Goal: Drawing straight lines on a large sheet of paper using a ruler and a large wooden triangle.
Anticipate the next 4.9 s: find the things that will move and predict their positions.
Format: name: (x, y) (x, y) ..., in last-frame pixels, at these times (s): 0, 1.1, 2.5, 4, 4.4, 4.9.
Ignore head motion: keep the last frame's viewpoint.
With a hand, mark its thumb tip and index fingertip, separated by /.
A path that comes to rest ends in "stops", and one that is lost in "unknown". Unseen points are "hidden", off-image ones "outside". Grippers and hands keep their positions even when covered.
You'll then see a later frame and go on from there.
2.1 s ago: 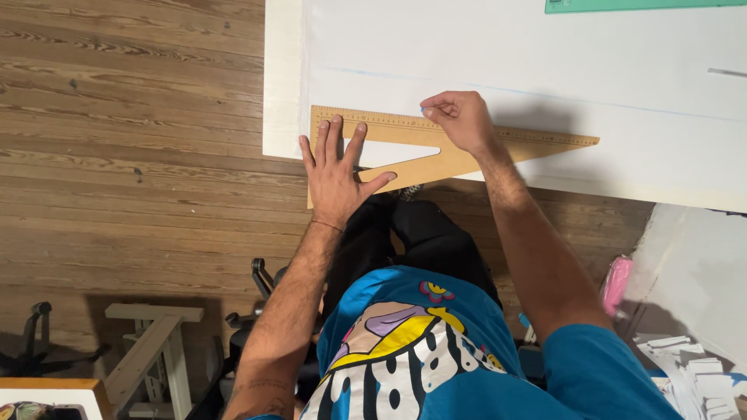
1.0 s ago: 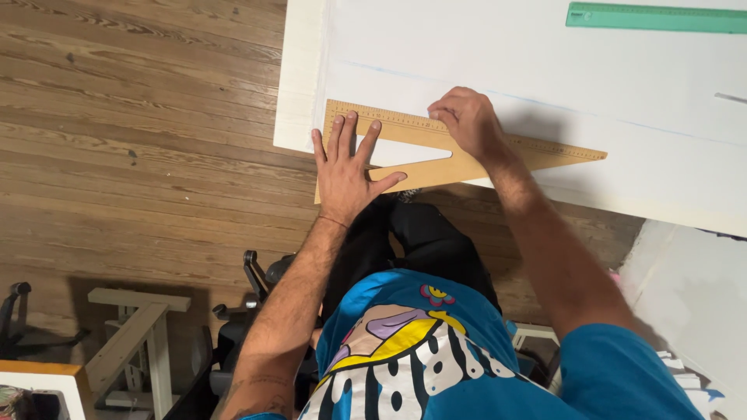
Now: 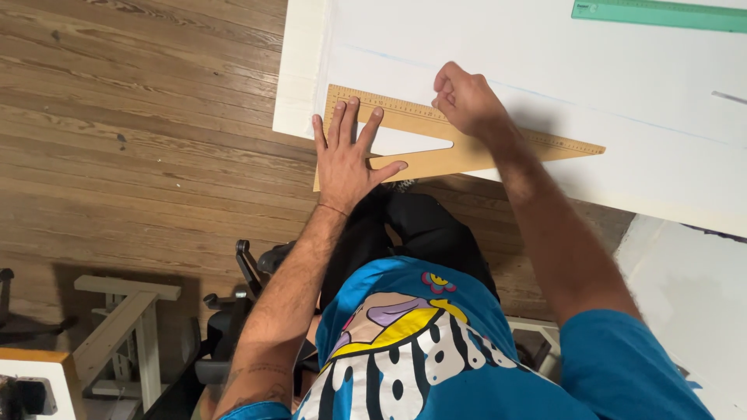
large wooden triangle ruler: (430, 127) (435, 127) (534, 152) (329, 158) (355, 143) (392, 166)
small blue chalk piece: (435, 105) (441, 96) (599, 157) (547, 182) (406, 190) (396, 161)
left hand: (407, 163)/(379, 109) (409, 166)/(381, 110) (503, 187)/(480, 134) (103, 12)/(141, 30) outside/(295, 6) (326, 60)/(309, 40)
right hand: (438, 101)/(439, 94) (445, 90)/(455, 80) (598, 160)/(605, 159) (548, 182)/(549, 170) (408, 192)/(400, 186) (396, 163)/(391, 158)

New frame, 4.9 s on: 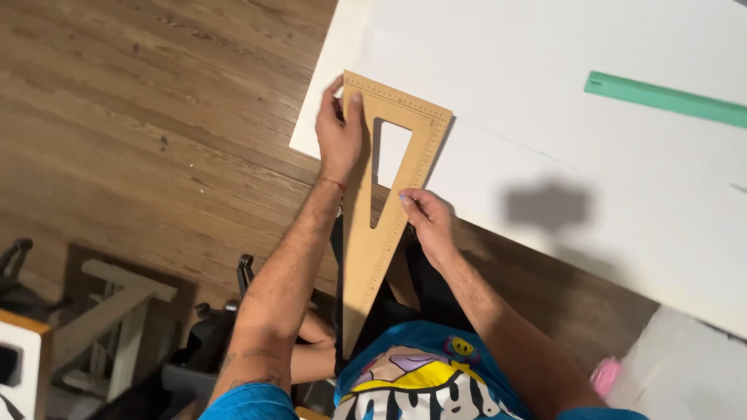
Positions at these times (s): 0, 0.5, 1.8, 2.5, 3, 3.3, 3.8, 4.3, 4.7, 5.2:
large wooden triangle ruler: (397, 201) (417, 198) (412, 179) stops
small blue chalk piece: (403, 197) (425, 196) hidden hidden hidden hidden hidden hidden hidden hidden
left hand: (352, 94)/(341, 75) (398, 128)/(368, 98) (382, 152)/(356, 127) (385, 155)/(361, 137) stops
right hand: (402, 199)/(398, 194) (426, 201)/(423, 193) (471, 145)/(467, 143) (454, 151)/(453, 151) stops

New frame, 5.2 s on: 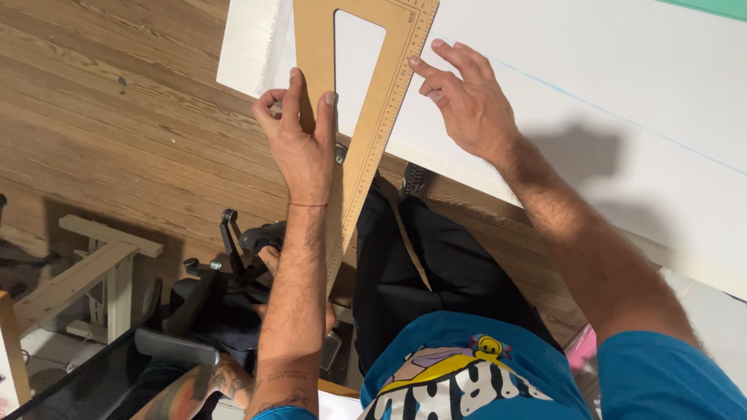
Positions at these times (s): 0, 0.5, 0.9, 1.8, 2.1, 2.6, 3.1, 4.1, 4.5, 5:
left hand: (330, 97)/(299, 71) (338, 85)/(296, 53) (408, 59)/(388, 1) (413, 60)/(403, 5) (414, 60)/(404, 6) (407, 58)/(406, 8) (386, 58)/(392, 14) (396, 63)/(391, 13) stops

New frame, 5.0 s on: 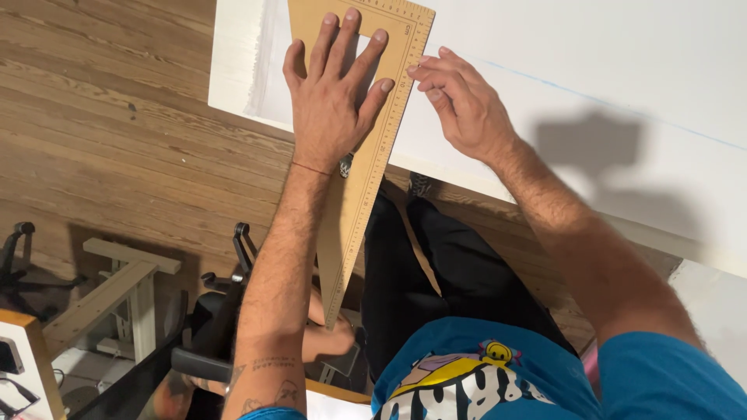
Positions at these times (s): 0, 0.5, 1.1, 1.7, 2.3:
small blue chalk piece: hidden hidden outside outside (440, 11)
left hand: (390, 78)/(383, 30) (391, 78)/(383, 27) (400, 94)/(381, 27) stops
right hand: (431, 88)/(422, 85) (440, 72)/(432, 67) outside outside (449, 8)/(446, 8)

